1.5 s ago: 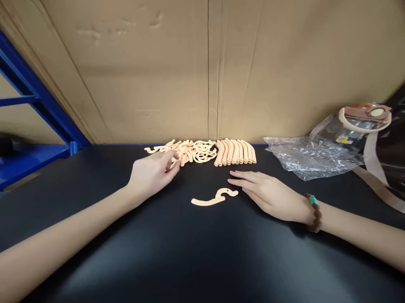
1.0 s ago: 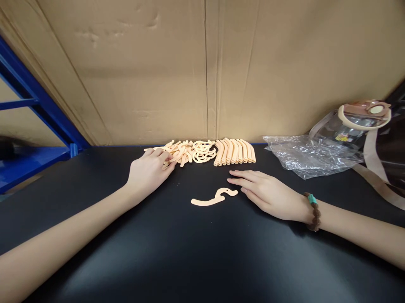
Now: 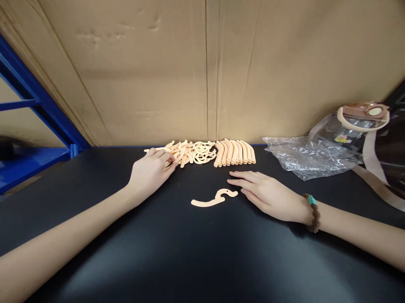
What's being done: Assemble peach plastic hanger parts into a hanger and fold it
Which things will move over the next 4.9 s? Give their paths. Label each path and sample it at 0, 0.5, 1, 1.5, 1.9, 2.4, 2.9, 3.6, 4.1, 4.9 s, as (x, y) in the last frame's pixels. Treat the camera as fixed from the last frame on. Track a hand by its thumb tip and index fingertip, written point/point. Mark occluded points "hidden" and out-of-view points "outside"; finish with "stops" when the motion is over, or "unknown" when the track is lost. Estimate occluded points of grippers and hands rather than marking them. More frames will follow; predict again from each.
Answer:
small wavy peach hanger clip: (217, 199) (217, 199) (217, 199) (217, 199) (217, 199) (217, 199) (217, 199) (218, 205) (212, 194) (210, 193)
small wavy peach hanger clip: hidden hidden hidden hidden (178, 162) (187, 162) (219, 191) (217, 197) (213, 188) (210, 188)
left hand: (175, 161)/(171, 165) (172, 162)/(170, 164) (174, 163)/(173, 165) (180, 162)/(172, 166) (180, 165)/(174, 168) (179, 159)/(177, 165) (207, 188)/(203, 199) (213, 210)/(207, 211) (205, 195)/(209, 195) (195, 142)/(189, 147)
right hand: (245, 190)/(229, 182) (245, 190)/(229, 182) (245, 190)/(229, 182) (245, 190)/(228, 183) (245, 190)/(229, 183) (245, 190)/(228, 183) (249, 182)/(238, 179) (240, 199)/(240, 200) (239, 198)/(228, 191) (241, 188)/(231, 181)

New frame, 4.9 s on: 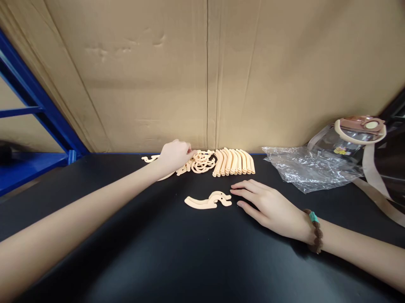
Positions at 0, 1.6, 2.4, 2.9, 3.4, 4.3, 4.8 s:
peach plastic hanger hook: hidden (189, 219) (187, 215) (187, 214) (185, 218) (183, 224) (190, 210)
long curved peach hanger arm: hidden hidden hidden hidden (251, 213) (216, 222) (247, 229)
long curved peach hanger arm: hidden hidden hidden hidden (249, 208) (247, 215) (245, 219)
left hand: (195, 151)/(189, 156) (179, 218)/(166, 228) (176, 214)/(164, 229) (179, 215)/(164, 229) (177, 219)/(172, 226) (171, 230)/(169, 232) (179, 207)/(174, 225)
right hand: (240, 202)/(231, 194) (240, 201)/(229, 194) (221, 155)/(232, 149) (226, 149)/(233, 140) (259, 214)/(246, 198) (203, 227)/(201, 217) (208, 217)/(213, 220)

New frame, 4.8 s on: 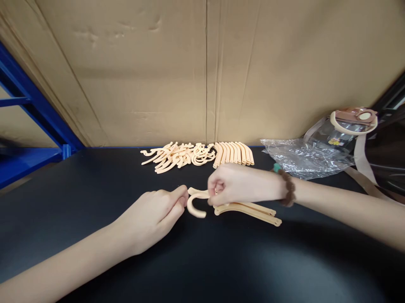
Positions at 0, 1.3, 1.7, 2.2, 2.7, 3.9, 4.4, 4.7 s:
peach plastic hanger hook: (195, 197) (251, 172) (252, 170) (251, 172) (250, 173) (235, 180) (238, 179) (239, 183)
long curved peach hanger arm: (249, 212) (247, 253) (232, 267) (217, 226) (211, 237) (204, 212) (204, 211) (207, 214)
left hand: (184, 195)/(180, 212) (216, 223)/(225, 224) (235, 244)/(220, 239) (222, 246)/(220, 240) (219, 234)/(221, 235) (223, 219)/(232, 214) (223, 218)/(231, 214) (225, 222)/(232, 219)
right hand: (212, 203)/(217, 206) (249, 177)/(251, 192) (250, 177)/(244, 183) (248, 178)/(241, 179) (248, 180)/(240, 178) (234, 190)/(225, 185) (233, 190)/(231, 186) (232, 193)/(234, 190)

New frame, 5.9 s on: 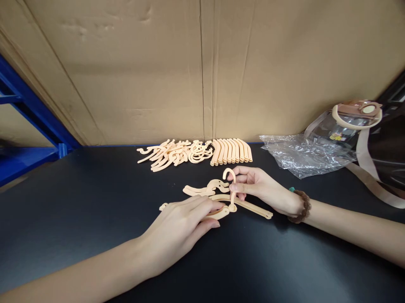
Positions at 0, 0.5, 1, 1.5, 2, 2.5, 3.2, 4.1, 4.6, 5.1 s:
peach plastic hanger hook: (234, 177) (232, 181) (233, 173) (230, 188) (229, 187) (230, 177) stops
long curved peach hanger arm: (197, 214) (198, 212) (194, 214) (196, 221) (195, 223) (189, 214) (193, 207) stops
left hand: (214, 219)/(222, 213) (216, 217)/(225, 211) (214, 213)/(206, 224) (219, 225)/(216, 227) (215, 216)/(206, 228) (209, 212)/(201, 223) (213, 210)/(212, 221) (217, 208)/(215, 217) stops
right hand: (228, 188)/(228, 183) (223, 194)/(227, 189) (230, 180)/(222, 158) (223, 199)/(219, 178) (222, 204)/(225, 206) (224, 197)/(224, 201) (226, 194)/(228, 201) (227, 193)/(228, 200) (227, 194)/(231, 202) (227, 197)/(232, 203)

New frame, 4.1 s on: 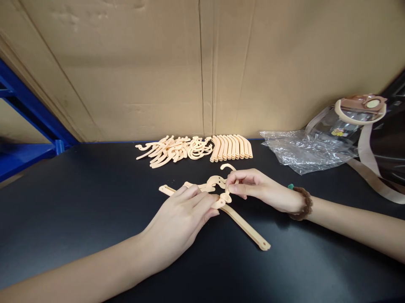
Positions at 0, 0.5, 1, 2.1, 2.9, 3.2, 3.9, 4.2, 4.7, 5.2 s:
peach plastic hanger hook: (234, 171) (234, 171) (233, 173) (239, 174) (225, 167) (211, 162) (205, 167) (207, 168) (209, 172) (215, 174)
long curved peach hanger arm: (191, 201) (191, 201) (190, 200) (189, 204) (184, 212) (189, 217) (175, 236) (176, 237) stops
long curved peach hanger arm: (242, 222) (242, 222) (242, 222) (242, 222) (242, 222) (242, 222) (248, 203) (240, 205) (239, 205) (239, 210)
left hand: (217, 204)/(215, 212) (215, 205)/(216, 211) (217, 204)/(216, 210) (215, 208)/(219, 205) (208, 204)/(209, 210) (214, 199)/(213, 197) (211, 185)/(219, 196) (211, 185)/(222, 190) (210, 187)/(221, 197) (217, 193)/(225, 195)
right hand: (227, 188)/(229, 196) (228, 189)/(232, 197) (227, 193)/(232, 199) (226, 196)/(236, 201) (229, 199)/(220, 182) (224, 227)/(226, 204) (233, 193)/(240, 206) (238, 201)/(235, 209) (232, 211)/(240, 214) (229, 217)/(238, 214)

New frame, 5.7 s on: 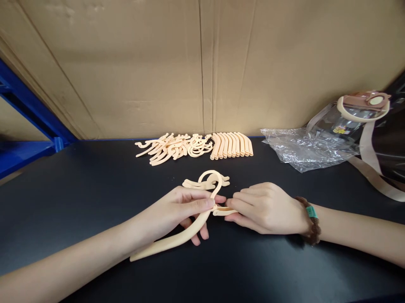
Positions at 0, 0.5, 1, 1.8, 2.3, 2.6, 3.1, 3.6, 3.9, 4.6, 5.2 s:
peach plastic hanger hook: (219, 178) (218, 176) (218, 175) (216, 175) (222, 183) (223, 183) (215, 182) (220, 181) (220, 181) (220, 186) (231, 164)
long curved peach hanger arm: (175, 241) (175, 243) (178, 240) (182, 240) (204, 221) (203, 224) (205, 224) (226, 218) (221, 203) (222, 204) (231, 174)
long curved peach hanger arm: (239, 212) (238, 217) (239, 215) (238, 211) (243, 205) (235, 192) (222, 186) (219, 177) (219, 176) (219, 178) (232, 160)
left hand: (220, 201)/(227, 207) (224, 204)/(225, 212) (222, 198)/(226, 209) (221, 198)/(223, 205) (226, 218)/(219, 231) (222, 226)/(221, 233) (222, 228)/(223, 232) (223, 233)/(225, 232) (222, 204)/(217, 214) (221, 202)/(210, 215) (205, 201)/(218, 189)
right hand: (228, 218)/(237, 213) (229, 222)/(231, 212) (229, 217)/(241, 216) (227, 216)/(241, 215) (228, 219)/(236, 214) (227, 216)/(229, 205) (228, 215)/(214, 204) (230, 185)/(240, 190) (230, 185)/(240, 188) (226, 218)/(231, 198) (230, 182)/(236, 183)

